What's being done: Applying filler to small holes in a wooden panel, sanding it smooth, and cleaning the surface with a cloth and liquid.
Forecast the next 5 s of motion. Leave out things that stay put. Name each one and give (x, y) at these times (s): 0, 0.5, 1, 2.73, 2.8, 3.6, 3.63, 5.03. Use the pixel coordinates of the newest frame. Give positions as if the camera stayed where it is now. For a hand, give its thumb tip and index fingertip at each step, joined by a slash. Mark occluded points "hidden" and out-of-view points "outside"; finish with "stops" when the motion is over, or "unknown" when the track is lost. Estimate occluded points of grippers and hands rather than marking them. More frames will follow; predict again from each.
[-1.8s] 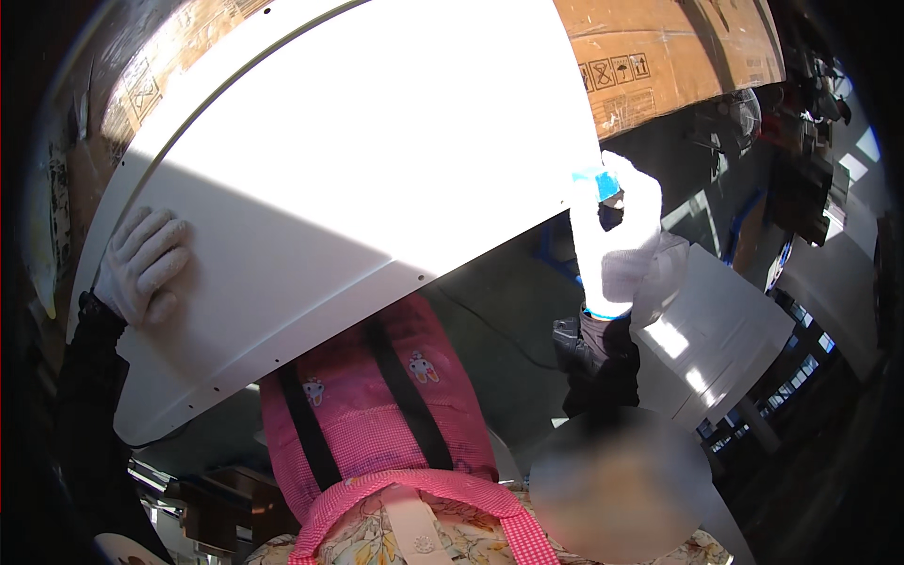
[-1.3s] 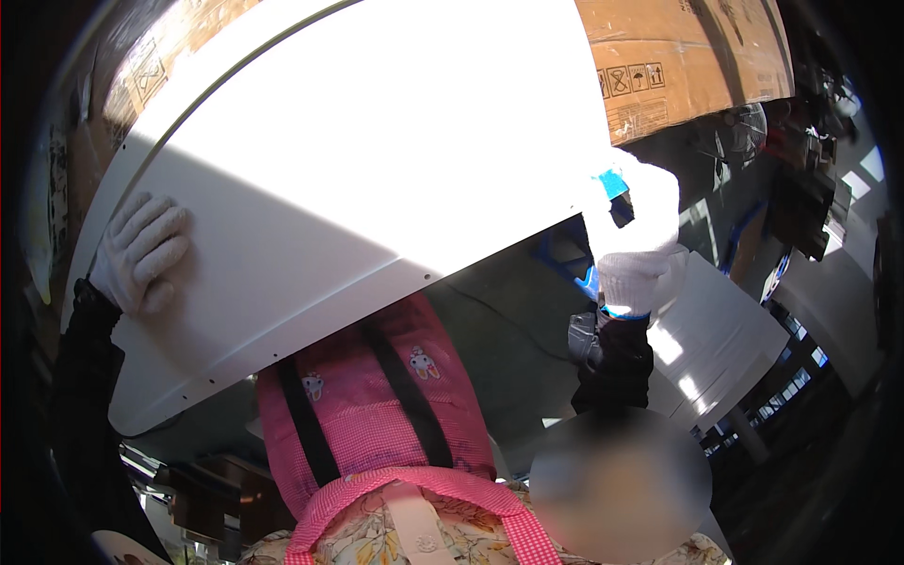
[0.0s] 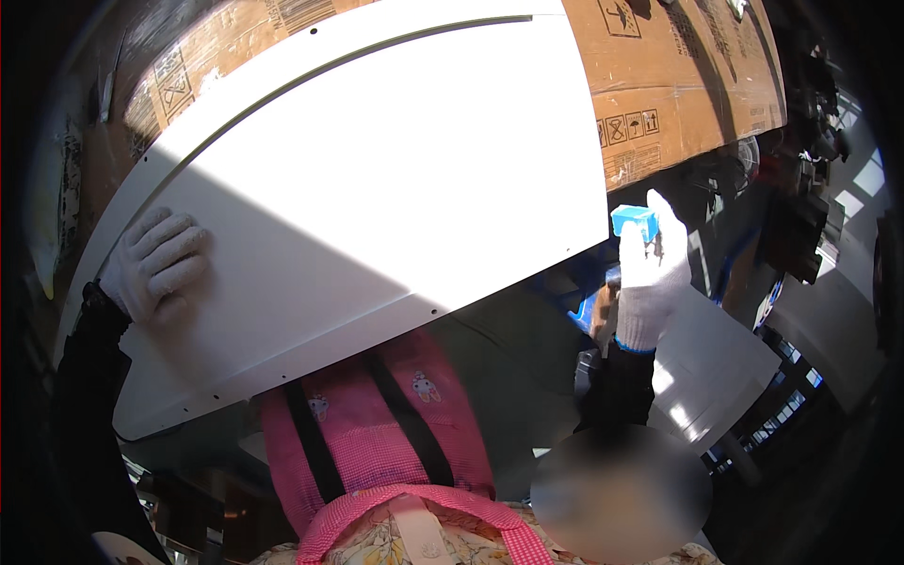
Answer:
white wooden panel: (367, 212) (366, 199) (350, 200) (358, 201) (360, 201) (362, 202) (361, 201) (335, 207)
blue sanding block: (633, 222) (591, 192) (557, 18) (597, 201) (600, 170) (602, 225) (599, 224) (564, 21)
left hand: (178, 299)/(191, 260) (180, 300)/(191, 265) (183, 296)/(192, 263) (191, 289)/(194, 260) (192, 288)/(193, 259) (195, 280)/(189, 255) (193, 280)/(188, 253) (192, 293)/(198, 267)
right hand: (621, 226)/(644, 195) (588, 199)/(599, 170) (551, 33)/outside (588, 211)/(598, 175) (591, 182)/(604, 147) (604, 233)/(610, 206) (602, 233)/(607, 205) (562, 32)/outside

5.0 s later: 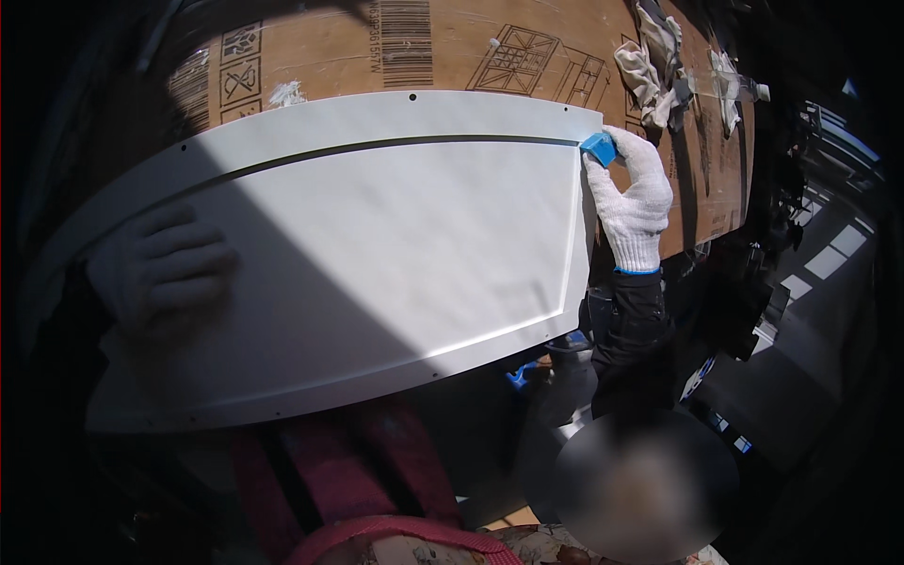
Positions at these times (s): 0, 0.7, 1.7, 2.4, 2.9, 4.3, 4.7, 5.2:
white wooden panel: (360, 261) (356, 260) (357, 261) (358, 257) (354, 256) (320, 261) (280, 278) (198, 293)
blue sanding block: (599, 148) (596, 143) (642, 152) (617, 111) (606, 106) (626, 187) (605, 107) (199, 131)
left hand: (191, 308)/(205, 284) (180, 316)/(198, 286) (204, 295)/(203, 282) (188, 305)/(190, 290) (184, 311)/(208, 280) (194, 297)/(221, 274) (197, 294)/(230, 264) (223, 281)/(259, 246)
right hand: (593, 157)/(610, 130) (599, 155)/(607, 122) (634, 157)/(653, 136) (615, 110)/(622, 98) (601, 108)/(615, 96) (633, 191)/(633, 176) (590, 102)/(608, 102) (189, 146)/(214, 112)

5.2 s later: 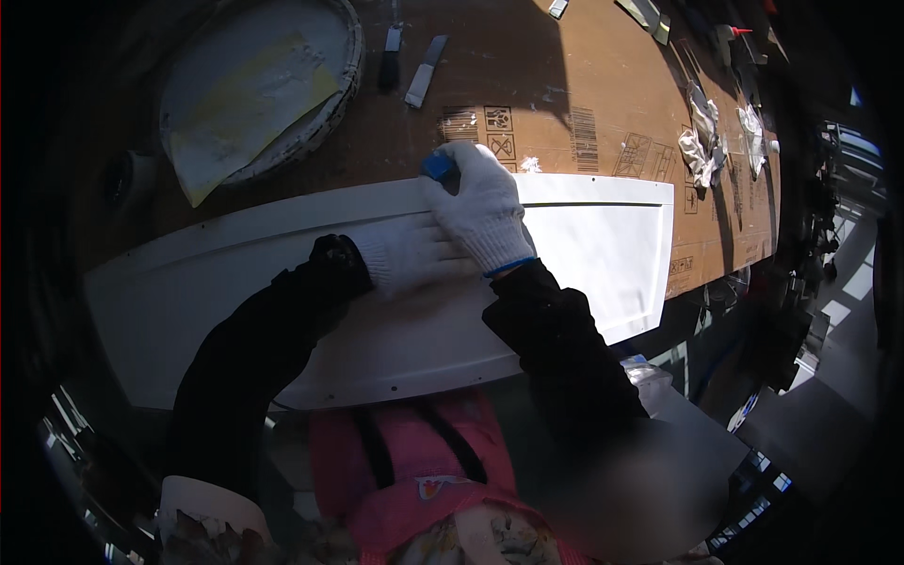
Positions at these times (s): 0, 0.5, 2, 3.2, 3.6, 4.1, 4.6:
white wooden panel: (403, 290) (283, 305) (268, 342) (245, 385) (340, 310) (206, 343) (211, 402)
blue sanding block: (439, 167) (405, 163) (206, 249) (533, 384) (478, 394) (399, 429) outside
left hand: (429, 282)/(468, 258) (256, 363)/(264, 333) (161, 378)/(186, 389) (175, 395)/(186, 336) (377, 216)/(330, 184) (301, 245)/(231, 161) (315, 459)/(305, 449)
right hand: (432, 176)/(450, 155) (402, 171)/(430, 157) (224, 246)/(245, 226) (555, 376)/(540, 371) (494, 379)/(476, 376) (423, 386)/(396, 390) (428, 544)/(409, 530)

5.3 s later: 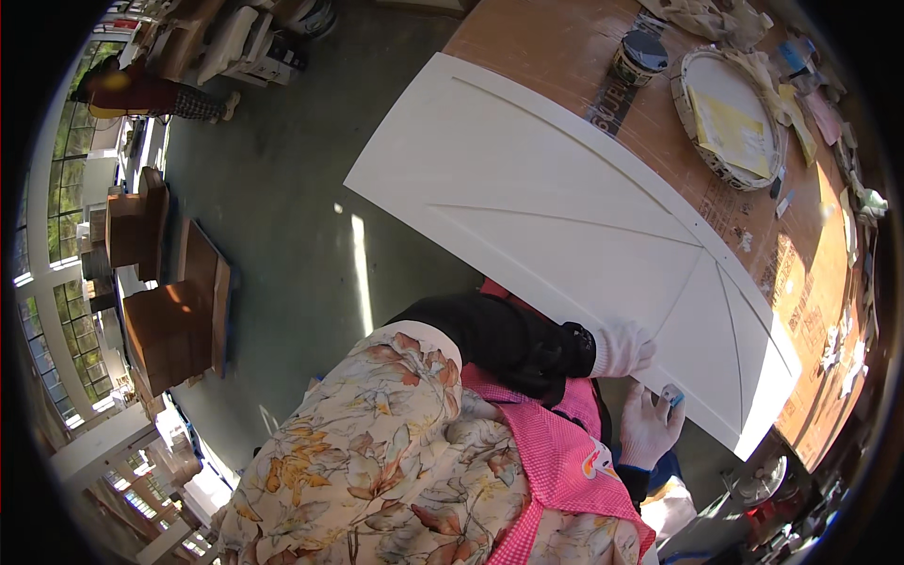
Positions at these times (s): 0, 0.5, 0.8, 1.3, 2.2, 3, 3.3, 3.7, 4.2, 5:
white wooden panel: (607, 254) (641, 276) (659, 291) (646, 283) (660, 276) (680, 305) (700, 327) (687, 319) (687, 298) (645, 216)
blue sanding block: (672, 395) (665, 390) (654, 399) (770, 273) (741, 163) stops
left hand: (632, 364)/(635, 358) (617, 362)/(628, 355) (613, 357)/(627, 353) (616, 358)/(630, 352) (633, 380)/(652, 365) (632, 369)/(655, 362) (627, 362)/(656, 361) (644, 365)/(674, 364) (634, 355)/(661, 352) (552, 311)/(564, 301)
right hand: (676, 400)/(667, 386) (673, 396)/(662, 382) (663, 402)/(652, 394) (769, 286)/(764, 274) (614, 297)/(598, 266) (724, 335)/(728, 319) (686, 302)/(705, 267) (741, 442)/(742, 439) (751, 394)/(760, 382) (648, 88)/(686, 77)

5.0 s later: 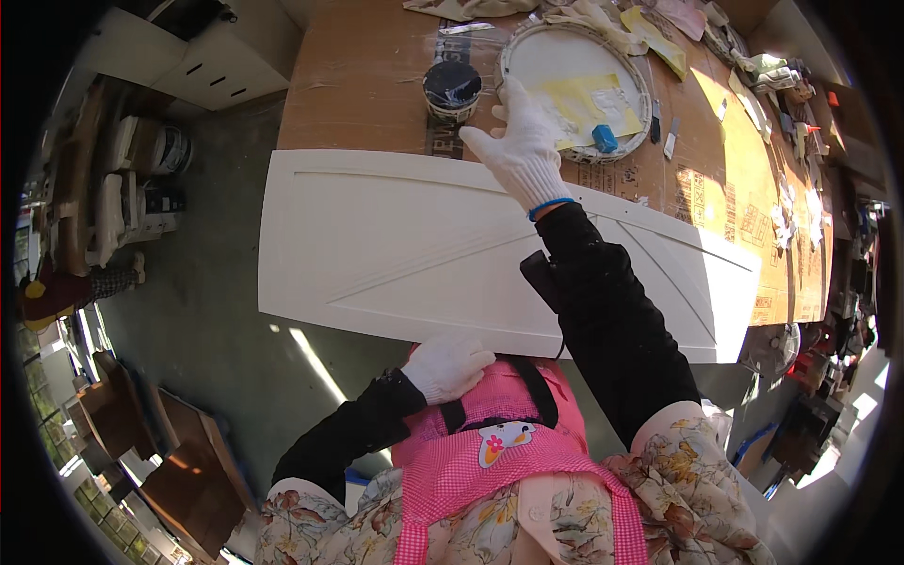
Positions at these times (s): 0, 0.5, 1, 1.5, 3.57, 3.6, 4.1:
white wooden panel: (523, 254) (560, 274) (654, 291) (768, 279) (572, 290) (571, 290) (556, 280)
crumpled off-white cloth: (784, 219) (784, 219) (784, 219) (818, 229) (470, 386) (469, 385) (462, 380)
clear plastic bottle with white cap: hidden hidden (797, 218) (797, 218) (691, 320) (685, 313) (671, 292)
left hand: (479, 376)/(486, 362) (462, 367)/(471, 360) (627, 356)/(629, 354) (785, 247)/(769, 240) (465, 345)/(482, 347) (461, 344)/(481, 347) (457, 342)/(465, 343)
right hand: (468, 131)/(507, 86) (667, 235)/(685, 225) (799, 254)/(806, 255) (822, 240)/(816, 226) (680, 341)/(700, 324) (675, 338)/(695, 323) (678, 309)/(690, 288)

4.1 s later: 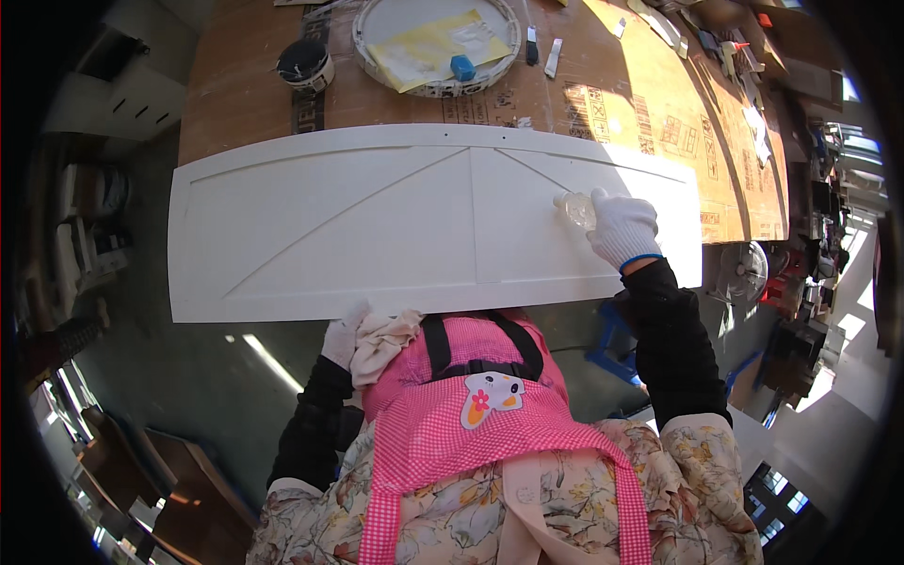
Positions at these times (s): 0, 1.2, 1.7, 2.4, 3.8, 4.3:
white wooden panel: (452, 223) (452, 223) (452, 223) (419, 213) (468, 219) (466, 224)
crumpled off-white cloth: (381, 343) (385, 336) (380, 336) (395, 334) (599, 206) (536, 153)
clear plastic bottle with white cap: (578, 210) (579, 202) (600, 221) (440, 202) (589, 73) (589, 73)
left hand: (363, 304)/(374, 304) (359, 306)/(372, 299) (360, 308)/(374, 306) (372, 297)/(382, 294) (309, 215)/(318, 211) (331, 224)/(321, 223)
right hand: (590, 227)/(600, 202) (588, 225)/(605, 207) (596, 233)/(623, 225) (454, 226)/(469, 195) (615, 169)/(627, 156) (529, 165)/(541, 144)

